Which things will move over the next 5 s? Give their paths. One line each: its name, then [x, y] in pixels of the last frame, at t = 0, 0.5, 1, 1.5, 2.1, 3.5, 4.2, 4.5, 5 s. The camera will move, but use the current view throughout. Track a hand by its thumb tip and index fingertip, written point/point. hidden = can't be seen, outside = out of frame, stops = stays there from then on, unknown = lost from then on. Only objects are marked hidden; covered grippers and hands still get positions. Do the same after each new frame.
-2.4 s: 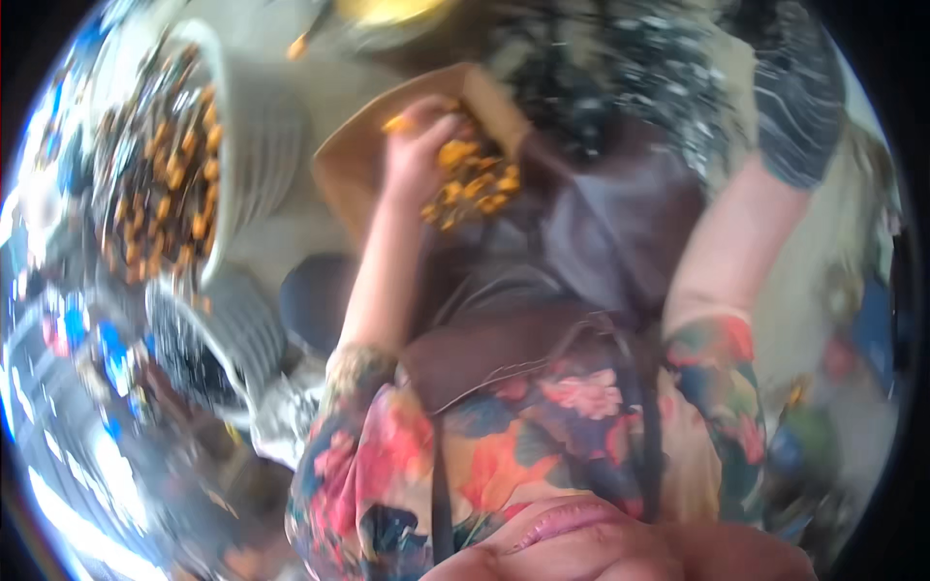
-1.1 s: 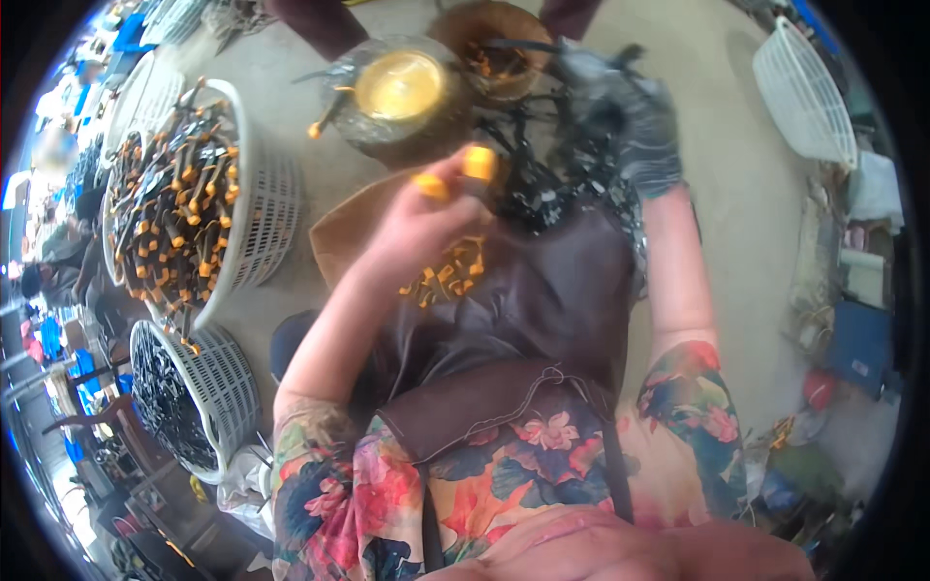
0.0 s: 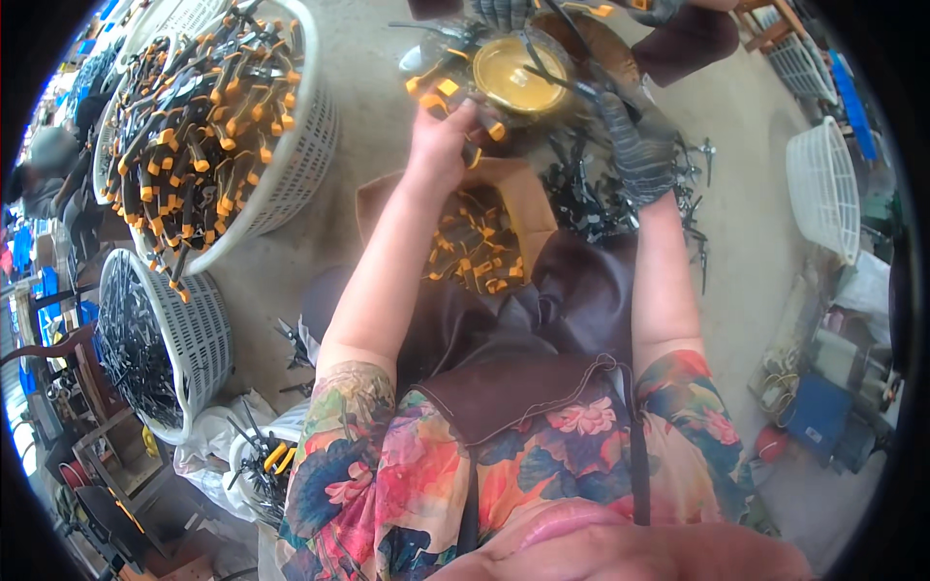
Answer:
black metal pliers: [584, 84] [580, 91] [595, 88] [597, 105] [561, 103] [567, 112] [600, 98] [583, 84] [573, 69]
orange and black handle grip: [472, 110] [493, 116] [492, 115] [462, 102] [464, 111] [501, 148] [528, 122] [544, 108] [514, 87]
orange and black handle grip: [450, 128] [470, 132] [470, 131] [441, 125] [445, 134] [456, 154] [440, 144] [374, 125] [325, 126]
left hand: [467, 101]/[458, 82] [488, 107]/[474, 89] [486, 106]/[465, 90] [440, 93]/[451, 90] [455, 99]/[460, 97] [454, 110]/[466, 133] [423, 88]/[459, 105] [348, 82]/[372, 87] [257, 86]/[283, 80]
right hand: [607, 95]/[603, 77] [599, 102]/[592, 84] [614, 83]/[603, 78] [632, 103]/[618, 86] [580, 123]/[574, 102] [594, 101]/[577, 101] [629, 98]/[614, 87] [601, 64]/[596, 57] outside

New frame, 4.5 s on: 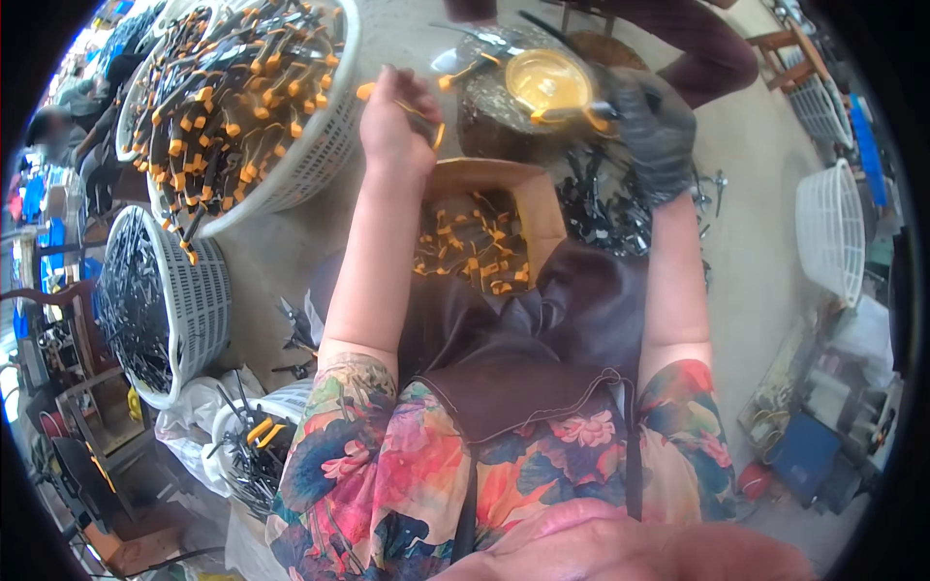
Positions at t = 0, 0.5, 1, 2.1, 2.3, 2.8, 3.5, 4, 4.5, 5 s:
black metal pliers: [604, 96] [597, 82] [591, 71] [609, 104] [612, 105] [611, 104] [617, 110] [595, 117] [557, 113] [546, 115]
orange and black handle grip: [567, 115] [541, 93] [517, 76] [611, 57] [607, 57] [590, 64] [625, 60] [593, 62] [529, 58] [515, 72]
orange and black handle grip: [407, 112] [361, 106] [427, 120] [484, 123] [508, 117] [505, 120] [508, 118] [471, 96] [516, 128] [519, 156]
left hand: [387, 69]/[409, 76] [303, 59]/[328, 58] [416, 78]/[433, 81] [478, 101]/[492, 102] [499, 104]/[507, 101] [509, 112]/[508, 102] [506, 105]/[507, 101] [461, 85]/[473, 84] [510, 112]/[496, 110] [495, 130]/[513, 136]
right hand: [623, 79]/[619, 73] outside/[511, 0] [609, 52]/[604, 53] [619, 112]/[624, 91] [623, 111]/[627, 90] [619, 109]/[620, 92] [635, 102]/[625, 96] [613, 113]/[608, 101] [562, 125]/[562, 110] [579, 123]/[571, 114]

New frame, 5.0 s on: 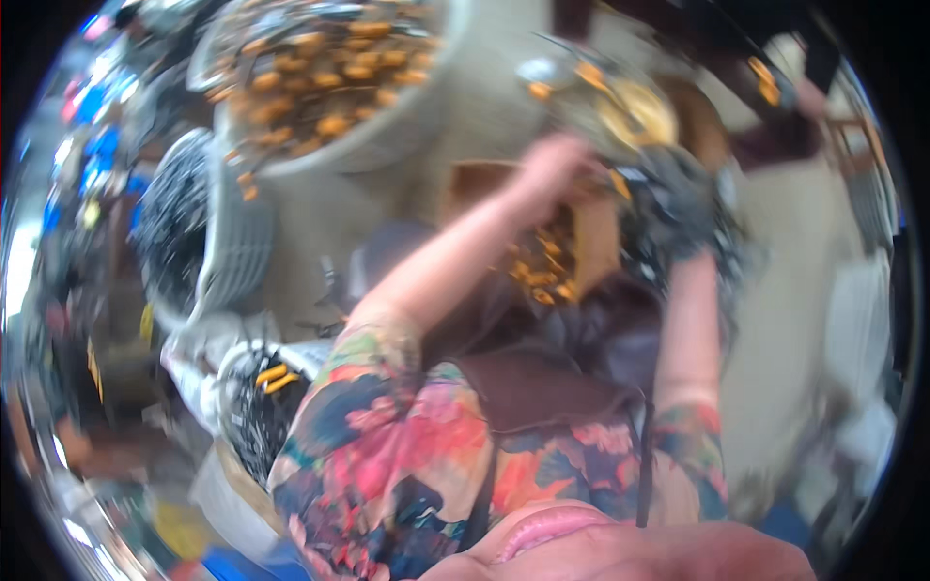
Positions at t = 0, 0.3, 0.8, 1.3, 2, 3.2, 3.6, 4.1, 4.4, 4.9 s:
black metal pliers: [625, 142] [528, 76] hidden hidden hidden hidden hidden hidden hidden hidden
orange and black handle grip: [604, 96] [493, 45] hidden hidden hidden hidden hidden hidden hidden hidden
orange and black handle grip: [593, 174] [516, 116] hidden hidden hidden hidden hidden hidden hidden hidden
orange and black handle grip: hidden hidden hidden hidden [587, 203] [591, 175] [561, 178] [519, 146] [554, 137] [535, 210]
orange and black handle grip: hidden hidden hidden hidden [590, 231] [563, 195] [538, 191] [497, 155] [539, 141] hidden
left hand: [576, 145]/[590, 155] [512, 143]/[508, 125] [423, 42]/[419, 43] [491, 222]/[479, 222] [598, 228]/[600, 223] [566, 182]/[580, 184] [558, 182]/[566, 166] [517, 145]/[520, 149] [553, 124]/[561, 126] [552, 227]/[548, 227]
right hand: [654, 157]/[647, 147] [689, 137]/[675, 125] [701, 137]/[690, 119] [730, 177]/[723, 157] [614, 187]/[609, 171] [607, 216]/[602, 182] [733, 310]/[731, 305] [675, 337]/[684, 337] [707, 345]/[708, 340] [808, 226]/[794, 188]

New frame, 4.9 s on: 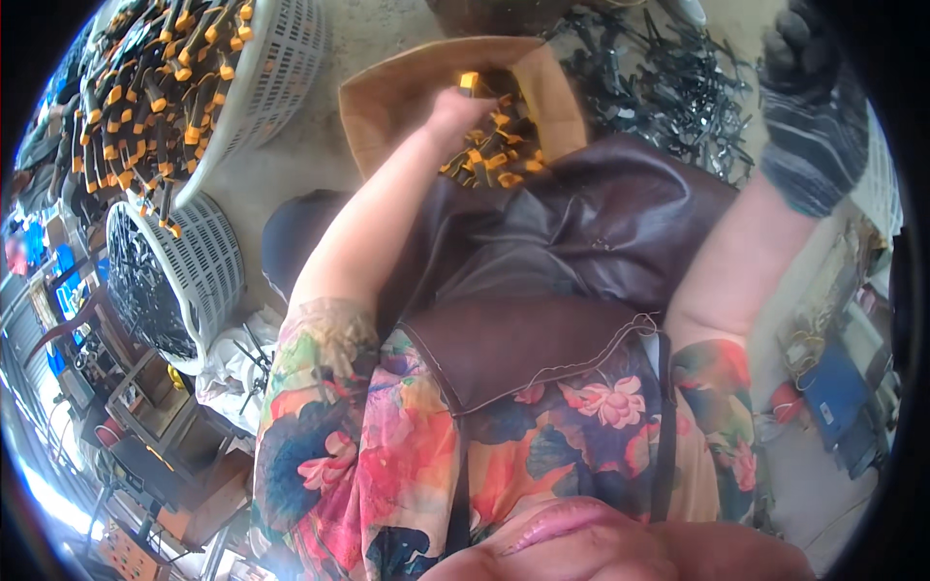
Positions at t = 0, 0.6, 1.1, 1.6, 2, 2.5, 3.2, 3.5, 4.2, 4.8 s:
orange and black handle grip: [469, 90] [504, 97] [459, 39] [492, 95] [506, 102] [516, 91] [432, 82] [477, 4] outside outside
orange and black handle grip: hidden hidden [431, 49] [465, 84] [481, 102] [494, 172] [419, 92] [448, 18] [486, 2] outside
black metal pliers: hidden [784, 69] [667, 19] [655, 3] [716, 20] [701, 9] outside outside stops
left hand: [497, 102]/[494, 103] [509, 114]/[508, 109] [464, 31]/[475, 28] [506, 106]/[488, 92] [503, 109]/[492, 98] [498, 145]/[508, 130] [454, 83]/[458, 81] outside outside outside

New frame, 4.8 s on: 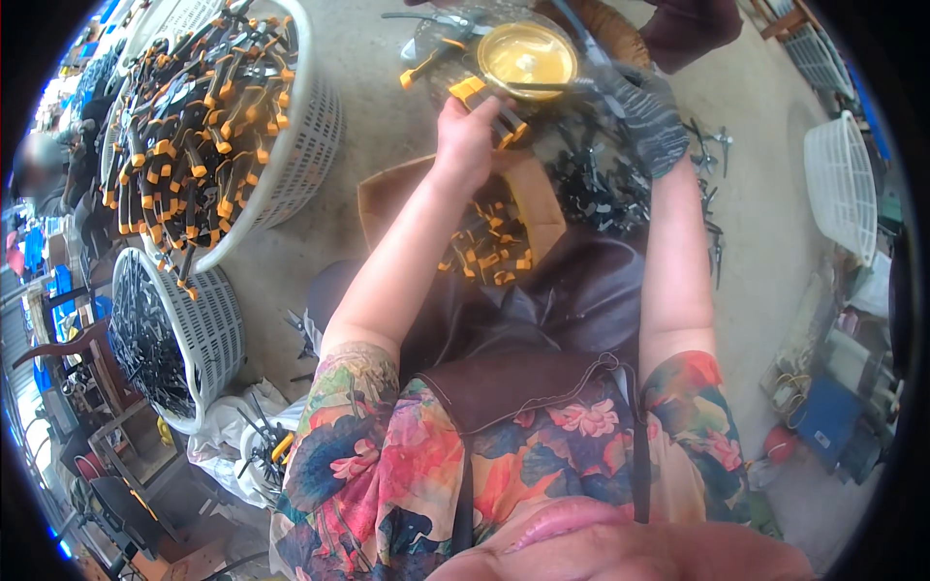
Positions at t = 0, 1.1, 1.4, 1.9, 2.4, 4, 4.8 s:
orange and black handle grip: [497, 107] [447, 89] [483, 104] [483, 88] [584, 30] [573, 40] [554, 36]
orange and black handle grip: [481, 118] [439, 107] [476, 127] [461, 115] [461, 121] [455, 93] [503, 131]
black metal pliers: [596, 78] [575, 110] [547, 97] [564, 91] [604, 89] [595, 108] [582, 113]
left hand: [496, 97]/[494, 87] [424, 77]/[433, 72] [471, 96]/[459, 88] [469, 78]/[438, 67] [455, 90]/[463, 91] [433, 76]/[447, 73] [496, 139]/[470, 112]
right hand: [599, 71]/[591, 69] [583, 120]/[578, 99] [543, 111]/[543, 97] [557, 118]/[571, 59] [610, 90]/[603, 68] [606, 108]/[601, 89] [580, 108]/[571, 86]

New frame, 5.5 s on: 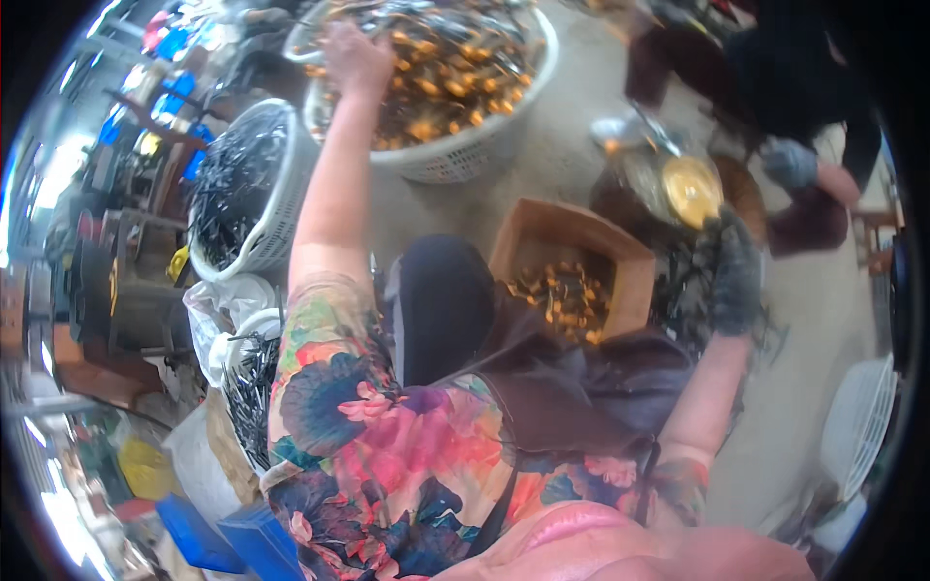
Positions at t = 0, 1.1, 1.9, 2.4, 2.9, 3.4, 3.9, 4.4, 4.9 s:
pliers with one orange and black grip: [648, 139] [648, 139] [648, 139] [648, 139] [648, 139] [648, 139] [648, 139] [646, 130] [664, 205]
orange and black handle grip: hidden [547, 281] [556, 233] [520, 250] [529, 249] [537, 248] [600, 225] [610, 210] [620, 194]
left hand: [378, 29]/[353, 26] [548, 289]/[546, 275] [561, 250]/[565, 236] [525, 262]/[532, 245] [516, 275]/[509, 272] [545, 260]/[539, 256] [603, 199]/[618, 207] [617, 140]/[606, 130] [629, 197]/[630, 179]
right hand: [728, 227]/[721, 209] [764, 240]/[756, 217] [753, 420]/[756, 413] [687, 424]/[701, 429] unknown

